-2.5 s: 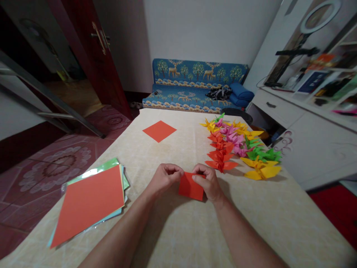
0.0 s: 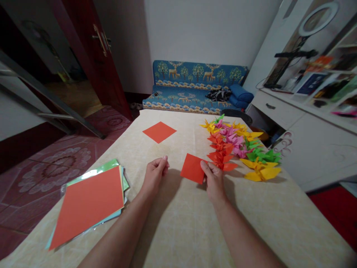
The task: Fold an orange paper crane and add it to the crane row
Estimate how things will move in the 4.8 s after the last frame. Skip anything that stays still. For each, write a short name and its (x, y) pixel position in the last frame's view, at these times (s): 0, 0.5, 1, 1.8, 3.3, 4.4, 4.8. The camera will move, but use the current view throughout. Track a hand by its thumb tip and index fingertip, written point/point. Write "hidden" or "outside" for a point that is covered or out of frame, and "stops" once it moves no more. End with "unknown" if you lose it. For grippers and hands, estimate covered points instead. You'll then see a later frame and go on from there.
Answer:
folded orange origami paper: (193, 168) (189, 163) (188, 164) (181, 170) (172, 159) (179, 170) (179, 169)
left hand: (168, 157)/(169, 168) (177, 161)/(180, 166) (178, 164)/(178, 161) (179, 163)/(178, 171) (173, 162)/(170, 161) (174, 190)/(183, 180) (174, 185)/(182, 182)
right hand: (202, 163)/(204, 173) (199, 164)/(195, 162) (197, 166)/(193, 162) (195, 167)/(194, 160) (192, 177)/(181, 166) (192, 173)/(190, 175) (192, 169)/(191, 169)

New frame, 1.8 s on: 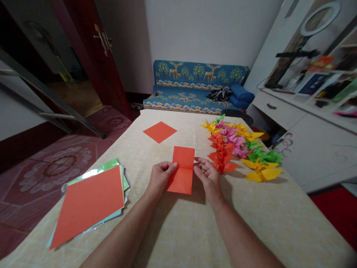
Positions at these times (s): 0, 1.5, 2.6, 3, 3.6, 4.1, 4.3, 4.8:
folded orange origami paper: (182, 170) (173, 160) (180, 170) stops
left hand: (180, 164)/(178, 171) (173, 162)/(171, 161) (175, 190)/(184, 181) (174, 185)/(182, 182) (173, 185)/(182, 183) (174, 186)/(182, 182) (174, 185)/(180, 183) (182, 190)/(183, 181)
right hand: (195, 167)/(195, 160) (192, 177)/(182, 167) (193, 174)/(190, 175) (192, 169)/(191, 169) stops

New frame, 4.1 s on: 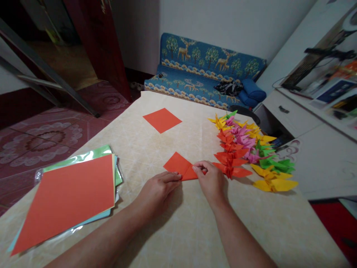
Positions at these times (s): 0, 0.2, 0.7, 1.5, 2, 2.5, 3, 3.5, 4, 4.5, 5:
left hand: (175, 186)/(185, 183) (177, 186)/(183, 185) (185, 193)/(186, 182) (191, 189)/(192, 183) (194, 188)/(197, 179) (190, 188)/(192, 179) (188, 188)/(191, 179) (188, 188)/(191, 180) (191, 187)/(195, 176) (186, 187)/(191, 177) (195, 185)/(196, 188)
right hand: (196, 167)/(195, 167) (197, 167)/(195, 167) (197, 167)/(196, 168) (198, 164)/(198, 164) (201, 169)/(199, 167) (205, 173)/(203, 172) (198, 167)/(196, 165) (197, 166)/(195, 167) (196, 166)/(195, 166) (201, 186)/(206, 165) (203, 192)/(202, 173)

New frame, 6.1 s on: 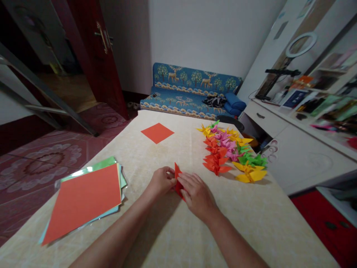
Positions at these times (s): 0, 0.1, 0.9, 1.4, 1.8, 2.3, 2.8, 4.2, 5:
folded orange origami paper: (178, 181) (178, 181) (183, 186) (181, 179) (182, 181) (181, 179) (180, 179) (181, 178) (183, 177)
left hand: (176, 181)/(176, 175) (174, 180)/(174, 174) (169, 196)/(184, 188) (178, 190)/(182, 187) (170, 196)/(181, 191) (168, 196)/(180, 191) (170, 194)/(180, 191) (179, 194)/(182, 192) (183, 187)/(189, 188)
right hand: (185, 189)/(176, 177) (184, 190)/(175, 180) (201, 211)/(184, 193) (189, 207)/(185, 187) (191, 186)/(191, 190) (190, 180)/(190, 180) (189, 179)/(189, 180) (189, 179)/(187, 180) (194, 182)/(192, 182)

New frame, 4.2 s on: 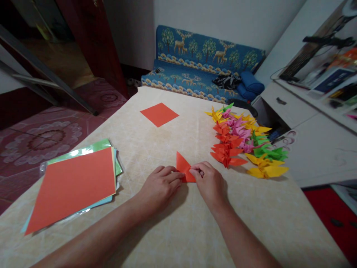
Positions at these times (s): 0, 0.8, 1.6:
left hand: (182, 187)/(185, 185) (186, 178)/(193, 180) (193, 184)/(195, 185)
right hand: (194, 170)/(192, 171) (199, 174)/(198, 173) (209, 180)/(207, 182)

